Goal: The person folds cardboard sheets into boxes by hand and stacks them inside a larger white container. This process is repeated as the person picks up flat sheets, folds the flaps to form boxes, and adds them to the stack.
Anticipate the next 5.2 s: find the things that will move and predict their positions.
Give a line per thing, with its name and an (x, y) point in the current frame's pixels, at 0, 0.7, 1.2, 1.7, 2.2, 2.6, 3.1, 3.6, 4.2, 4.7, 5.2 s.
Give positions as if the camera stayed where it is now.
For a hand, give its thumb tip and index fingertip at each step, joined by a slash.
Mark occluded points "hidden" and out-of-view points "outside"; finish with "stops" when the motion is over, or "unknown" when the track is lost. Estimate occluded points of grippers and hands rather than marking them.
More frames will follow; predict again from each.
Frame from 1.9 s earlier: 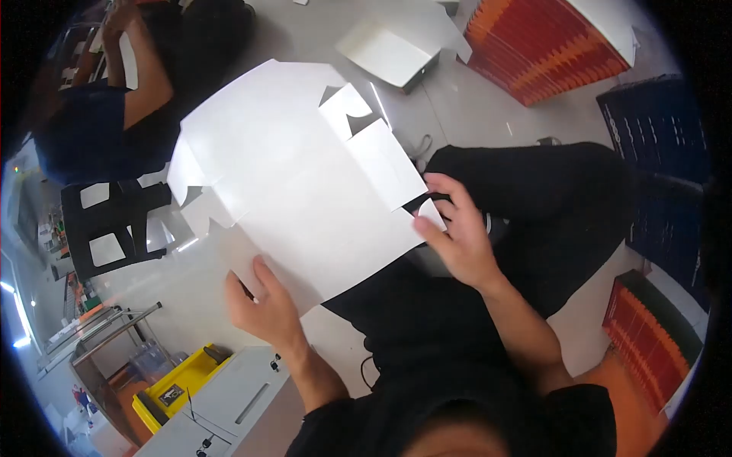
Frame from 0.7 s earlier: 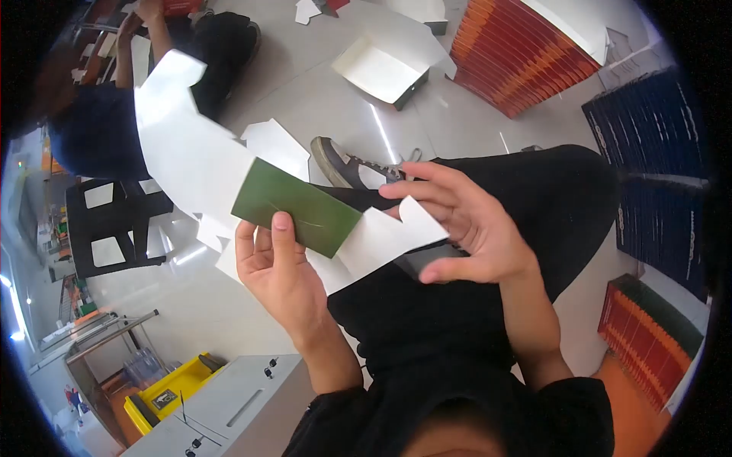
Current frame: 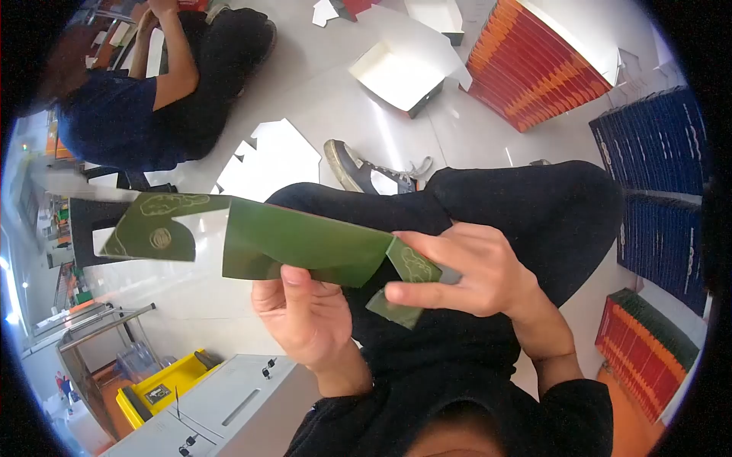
red and green cardboard box with white inside: (292, 240) (307, 269) (275, 264) (306, 230) (309, 227) (312, 222) (333, 218) (424, 148) (457, 201) (457, 203) (478, 225)
left hand: (278, 277)/(263, 233) (335, 303)/(301, 242) (354, 253)/(289, 222) (361, 258)/(296, 224) (364, 253)/(296, 217) (371, 234)/(299, 188) (339, 284)/(323, 186) (388, 214)/(309, 191) (397, 256)/(398, 232) (398, 248)/(403, 229) (437, 264)/(433, 227)
right hand: (425, 282)/(380, 282) (391, 300)/(394, 277) (337, 375)/(310, 387) (339, 312)/(329, 295) (333, 300)/(309, 290) (358, 261)/(320, 241) (376, 259)/(350, 239) (524, 195)/(525, 167) (440, 195)/(426, 170) (458, 208)/(451, 168) (463, 244)/(456, 212)

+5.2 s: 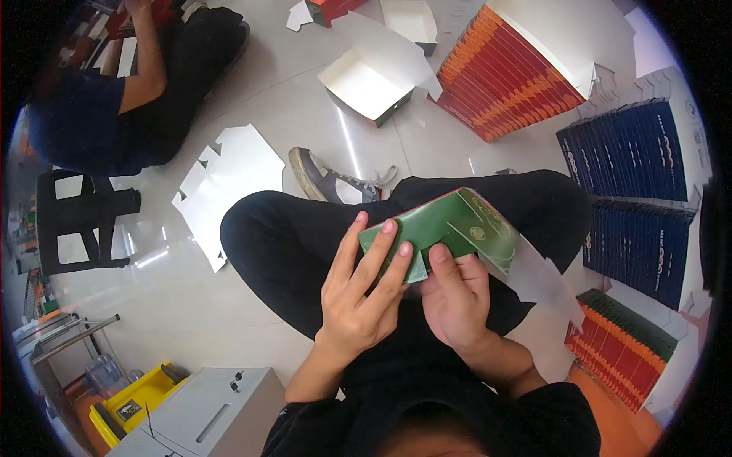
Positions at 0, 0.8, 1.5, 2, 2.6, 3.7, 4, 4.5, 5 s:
red and green cardboard box with white inside: (446, 234) (448, 232) (449, 234) (382, 176) (362, 60) (346, 64) stops
red and green cardboard box with white inside: hidden hidden hidden hidden hidden (210, 188) (191, 192) (311, 152) (181, 201)
left hand: (406, 274)/(403, 238) (405, 248)/(399, 208) (399, 250)/(388, 217) (279, 203)/(289, 184) (190, 224)/(197, 210) (215, 216)/(214, 213) (174, 217)/(176, 215) (309, 241)/(313, 230) (239, 256)/(221, 242)
right hand: (433, 254)/(425, 223) (445, 245)/(438, 228) (422, 254)/(413, 226) (436, 262)/(426, 249) (363, 131)/(345, 100) (356, 195)/(347, 180) (355, 193)/(346, 178) (334, 283)/(322, 227) (336, 236)/(321, 213)

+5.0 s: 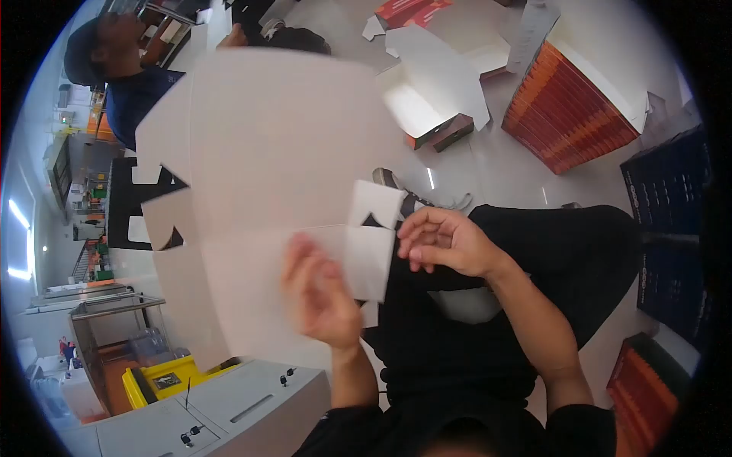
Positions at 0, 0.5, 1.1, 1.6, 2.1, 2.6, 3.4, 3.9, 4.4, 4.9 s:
red and green cardboard box with white inside: (274, 206) (334, 233) (349, 230) (377, 218) (356, 195) (337, 224) (363, 221) (344, 263) (384, 252) (389, 240)
left hand: (324, 260)/(310, 246) (341, 270)/(302, 252) (331, 288)/(311, 285) (423, 300)/(384, 259) (358, 201)/(342, 183) (327, 245)/(317, 200) (390, 268)/(369, 211) (436, 244)/(402, 204) (448, 248)/(415, 203) (438, 238)/(397, 195)
right hand: (412, 254)/(400, 232) (398, 240)/(401, 220) (412, 244)/(419, 221) (420, 245)/(431, 245) (480, 272)/(444, 211) (443, 252)/(418, 236) (445, 248)/(457, 228) (429, 370)/(422, 360) (437, 288)/(429, 272) (453, 253)/(447, 220)

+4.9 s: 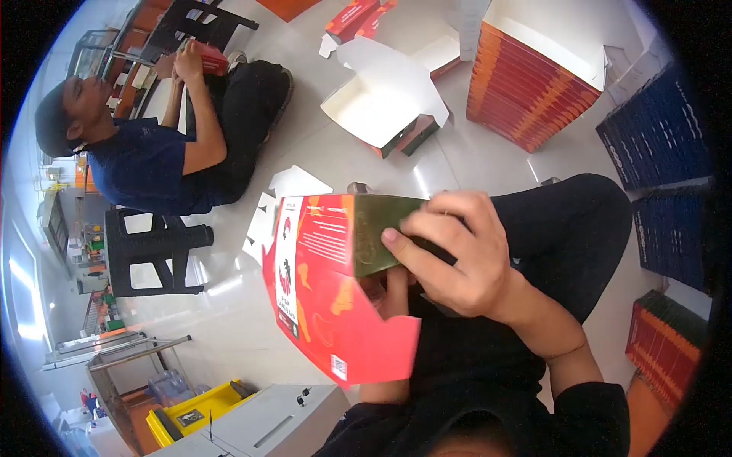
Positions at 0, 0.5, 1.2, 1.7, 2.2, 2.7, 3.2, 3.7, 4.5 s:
red and green cardboard box with white inside: (349, 257) (357, 250) (374, 183) (439, 202) (437, 197) (442, 208) (426, 207) (416, 203) (356, 178)
left hand: (397, 247)/(352, 212) (374, 276)/(349, 205) (343, 224)/(294, 219) (412, 252)/(407, 235) (401, 261)/(400, 255) (402, 249)/(388, 227) (402, 231)/(376, 196) (383, 233)/(358, 202) (271, 219)/(280, 197)
right hand: (415, 258)/(397, 229) (395, 276)/(390, 241) (459, 156)/(463, 133) (426, 195)/(414, 160) (434, 185)/(419, 160) (421, 226)/(411, 200) (411, 225)/(404, 180) (425, 201)/(431, 200) (440, 230)/(427, 222)

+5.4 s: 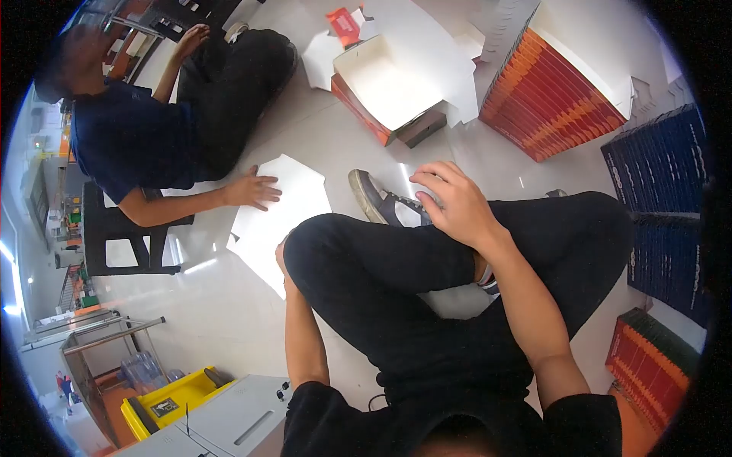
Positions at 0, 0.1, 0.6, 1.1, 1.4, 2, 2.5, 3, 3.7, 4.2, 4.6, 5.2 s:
red and green cardboard box with white inside: (277, 219) (276, 220) (253, 222) (385, 268) (521, 360) (469, 267) (476, 220) (507, 226) (350, 180) (356, 242) (321, 260) (357, 202)
left hand: (309, 233)/(300, 228) (303, 230)/(295, 227) (259, 296)/(258, 302) (418, 333)/(407, 302) (310, 296)/(288, 270) (295, 285)/(277, 280) (369, 279)/(340, 251) (386, 257)/(338, 233) (302, 209)/(296, 185) (342, 252)/(333, 205) (374, 292)/(334, 225) (388, 245)/(349, 205)
right hand: (423, 193)/(417, 177) (422, 194)/(418, 179) (412, 199)/(410, 185) (460, 211)/(441, 171) (445, 226)/(430, 202) (427, 183)/(411, 180) (461, 276)/(414, 239) (410, 252)/(432, 251) (441, 245)/(430, 212) (460, 245)/(441, 234) (454, 246)/(435, 256) (452, 231)/(435, 230)

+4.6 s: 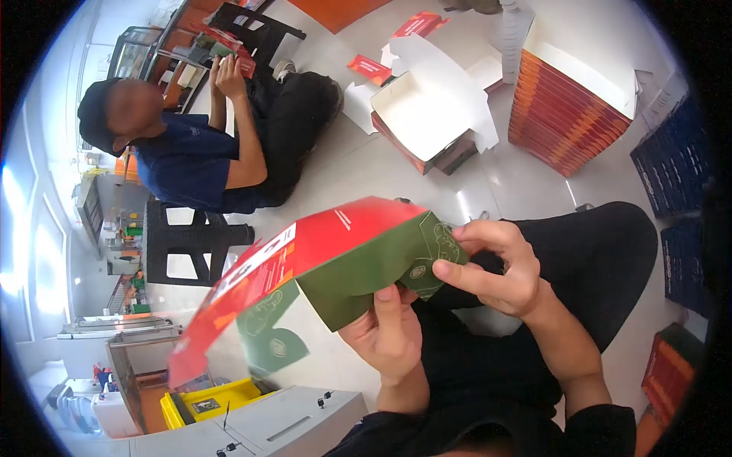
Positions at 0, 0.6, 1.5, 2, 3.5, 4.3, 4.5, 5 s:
red and green cardboard box with white inside: (337, 263) (369, 240) (359, 275) (318, 325) (368, 282) (465, 138) (434, 182) (463, 206)
left hand: (380, 290)/(353, 241) (402, 259)/(374, 228) (383, 309)/(375, 267) unknown
right hand: (457, 259)/(435, 266) (462, 248)/(439, 246) (446, 273)/(418, 269) (421, 326)/(405, 331) (433, 282)/(408, 245) (561, 171)/(560, 137) (509, 181)/(501, 152) (466, 222)/(456, 192)

